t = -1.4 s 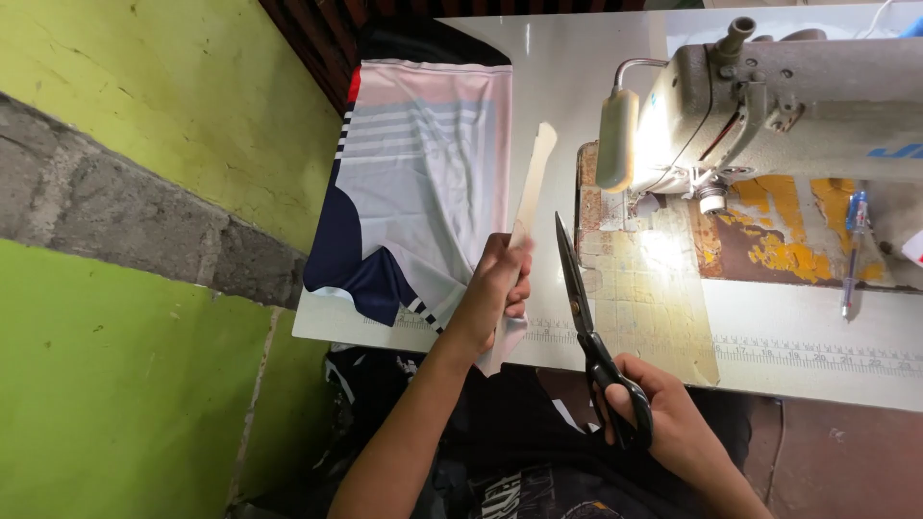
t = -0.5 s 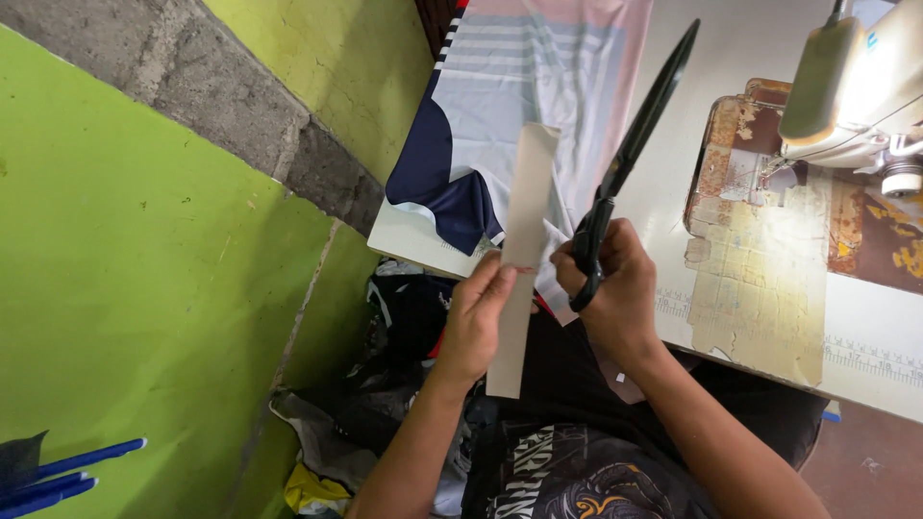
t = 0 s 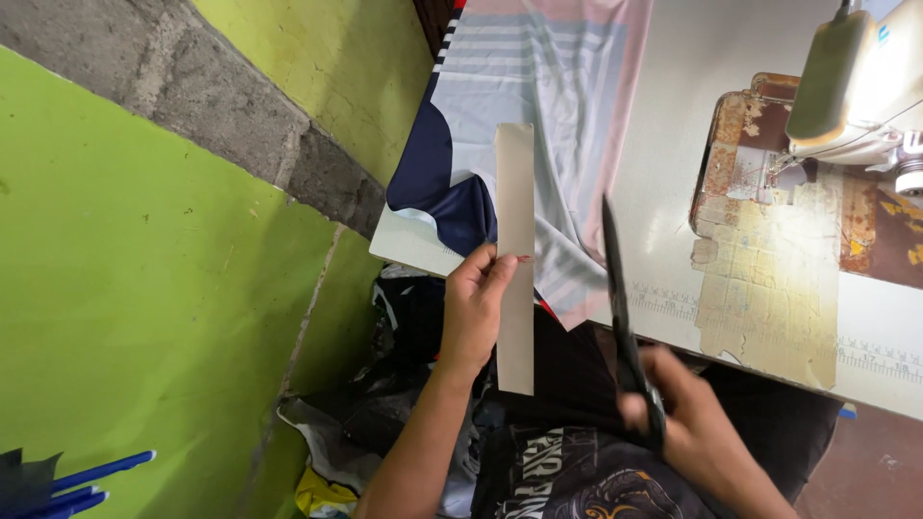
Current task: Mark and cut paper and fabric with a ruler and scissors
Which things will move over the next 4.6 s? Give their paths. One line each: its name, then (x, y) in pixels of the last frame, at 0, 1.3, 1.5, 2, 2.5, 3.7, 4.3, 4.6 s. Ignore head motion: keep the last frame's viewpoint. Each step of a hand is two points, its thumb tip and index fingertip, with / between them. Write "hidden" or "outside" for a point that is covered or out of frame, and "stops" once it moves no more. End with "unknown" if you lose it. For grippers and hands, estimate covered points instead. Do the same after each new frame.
white paper strip: (515, 258) (474, 240) (581, 252) (769, 280) (784, 294) (558, 308) (531, 301) (535, 316)
black scissors: (626, 334) (655, 368) (750, 392) (902, 449) (846, 446) (754, 418) (728, 437) (716, 427)
pale striped fabric with navy and pink panels: (516, 123) (516, 123) (516, 123) (516, 123) (544, 99) (561, 109) stops
left hand: (512, 255)/(504, 286) (477, 246)/(494, 249) (586, 266)/(602, 250) (798, 321)/(813, 275) (558, 143)/(558, 154) (608, 296)/(640, 270) (625, 311)/(639, 285) (624, 323)/(641, 286)
right hand: (620, 401)/(628, 386) (679, 428)/(656, 424) (772, 472)/(752, 471) outside/(870, 511) (869, 493)/(832, 507) (766, 483)/(757, 479) (789, 493)/(741, 517) (752, 486)/(727, 507)

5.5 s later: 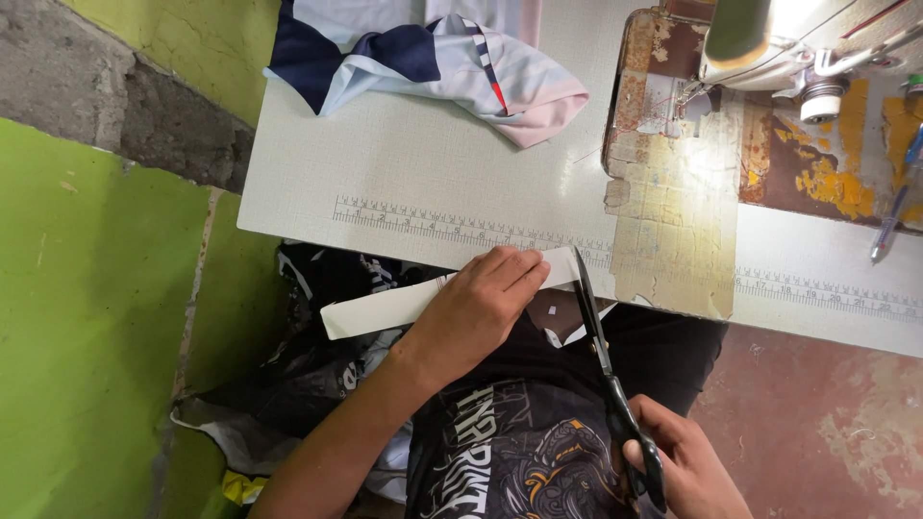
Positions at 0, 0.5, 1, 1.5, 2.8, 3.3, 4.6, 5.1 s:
white paper strip: (447, 293) (444, 293) (443, 289) (457, 315) (524, 181) (541, 174) (541, 181) (540, 181)
black scissors: (610, 378) (607, 376) (610, 376) (745, 311) hidden hidden hidden hidden
left hand: (523, 287)/(548, 268) (520, 285)/(546, 267) (512, 286)/(546, 266) (471, 250)/(484, 211) (416, 179)/(434, 157) (420, 152)/(400, 102) stops
right hand: (623, 437)/(631, 451) (617, 434)/(622, 453) (625, 431)/(627, 450) (771, 385)/(762, 350) (589, 244)/(585, 194) (605, 221)/(590, 184) (615, 213)/(598, 187) (618, 214)/(598, 188)

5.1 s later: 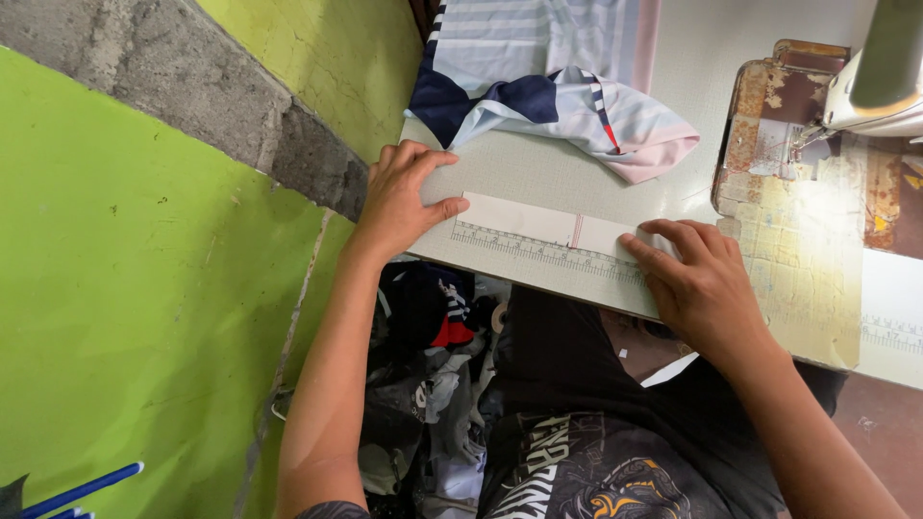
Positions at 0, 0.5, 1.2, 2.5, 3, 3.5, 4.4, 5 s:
white paper strip: (575, 231) (573, 231) (574, 228) (572, 209) (573, 210) (571, 206) (574, 209) (578, 200)
blue ballpoint pen: hidden hidden hidden hidden (792, 362) (655, 262) (656, 254) hidden
left hand: (467, 205)/(455, 161) (464, 206)/(452, 163) (546, 225)/(553, 202) (555, 214)/(549, 218) (552, 219)/(551, 213) (556, 211)/(546, 221) (558, 213)/(548, 221) (559, 210)/(559, 188)

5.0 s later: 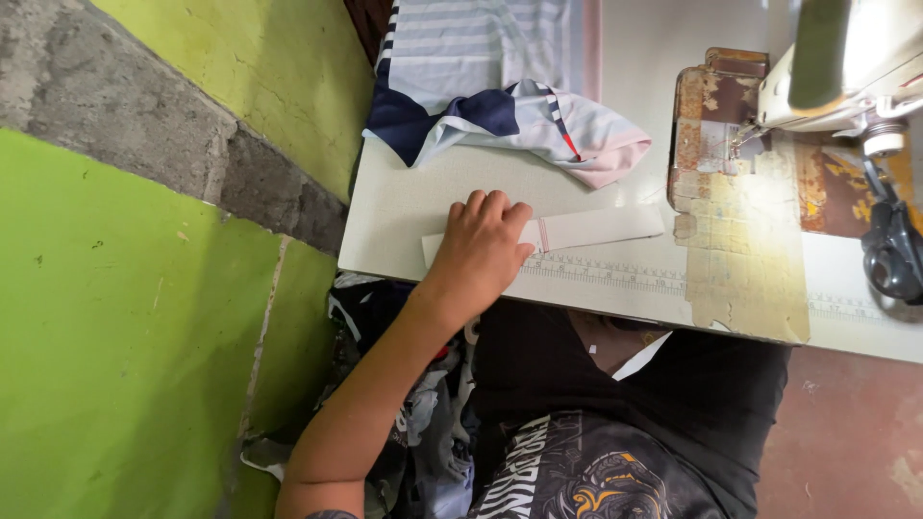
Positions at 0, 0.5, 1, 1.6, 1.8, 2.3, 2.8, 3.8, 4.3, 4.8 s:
white paper strip: (542, 235) (554, 235) (576, 235) (597, 250) (593, 252) (590, 258) (588, 257) (584, 261) (583, 236) (577, 237)
black scissors: (887, 223) (887, 223) (835, 341) (726, 441) (704, 434) (683, 426) (674, 413) (667, 410) (674, 413) (656, 395)
left hand: (525, 246)/(522, 224) (535, 243)/(556, 214) (558, 239)/(581, 209) (578, 254)/(606, 227) (574, 256)/(605, 230) (569, 259)/(602, 234) (566, 259)/(601, 236) (564, 261)/(597, 240) (567, 248)/(581, 214) (561, 250)/(572, 218)

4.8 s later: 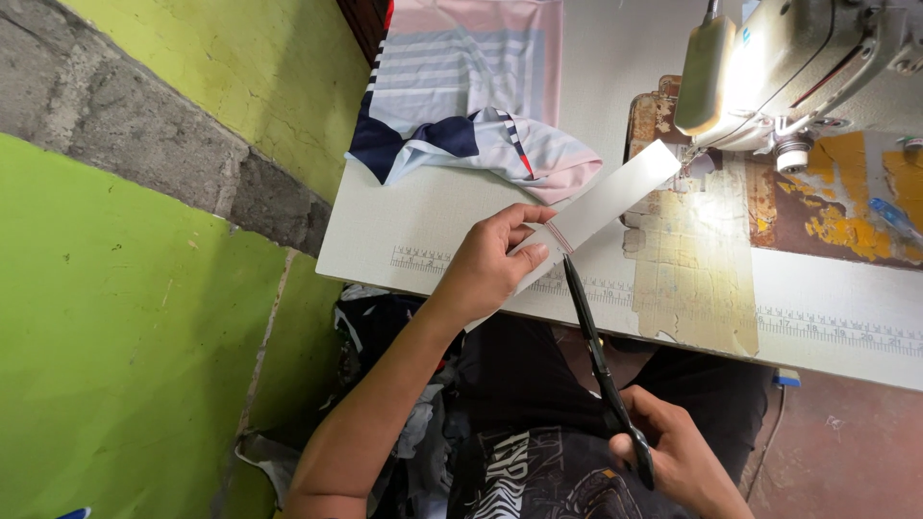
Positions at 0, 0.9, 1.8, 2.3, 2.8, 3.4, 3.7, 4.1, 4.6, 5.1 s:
white paper strip: (560, 236) (562, 238) (503, 256) (537, 255) (516, 248) (532, 254) (533, 254) (537, 246) stops
black scissors: (600, 368) (600, 364) (809, 326) (848, 241) stops
left hand: (543, 248)/(556, 219) (546, 249)/(558, 222) (484, 245)/(514, 243) (459, 232)/(472, 218) (420, 235)/(419, 217) (437, 237)/(424, 215) (437, 235)/(424, 212) (436, 233)/(424, 206) stops
right hand: (611, 435)/(619, 437) (604, 429)/(615, 435) (826, 403)/(845, 362) (794, 316)/(768, 281) (620, 299)/(608, 281) (642, 298)/(631, 284) (643, 295)/(633, 281) (653, 281)/(641, 271) (675, 271)/(641, 261) (669, 275)/(631, 264)

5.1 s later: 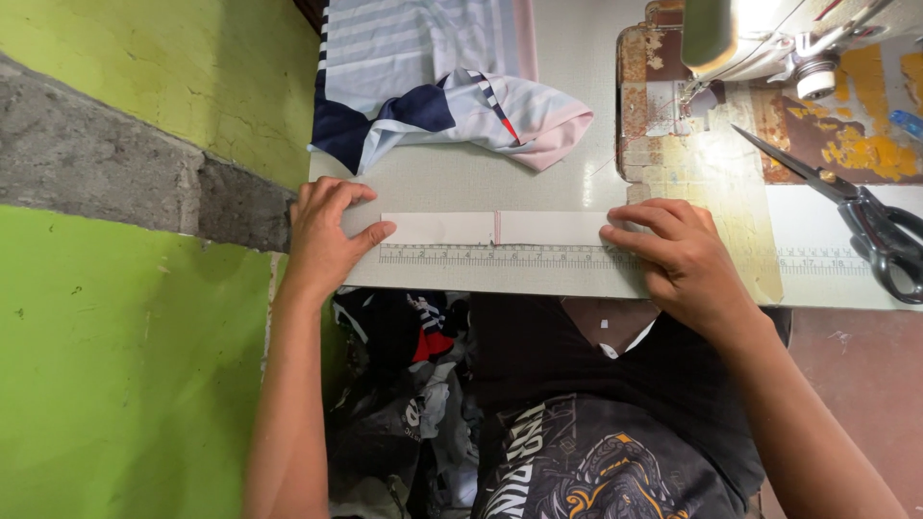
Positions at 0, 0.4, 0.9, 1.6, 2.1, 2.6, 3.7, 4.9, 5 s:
white paper strip: (498, 228) (497, 229) (493, 231) (493, 232) (493, 237) (491, 241) (491, 238) (615, 238) (616, 237)
left hand: (397, 226)/(373, 202) (392, 228)/(373, 203) (389, 229)/(369, 206) (391, 231)/(368, 206) (390, 235)/(370, 210) (386, 237)/(368, 212) (388, 235)/(370, 209) (499, 236)/(480, 186) (501, 235)/(480, 184)
right hand: (643, 242)/(602, 236) (654, 262)/(605, 236) (609, 256)/(599, 241) (560, 237)/(543, 236) (553, 248)/(530, 242) (555, 252)/(530, 245) (549, 258)/(531, 244) (677, 258)/(670, 244) (677, 255)/(671, 243)

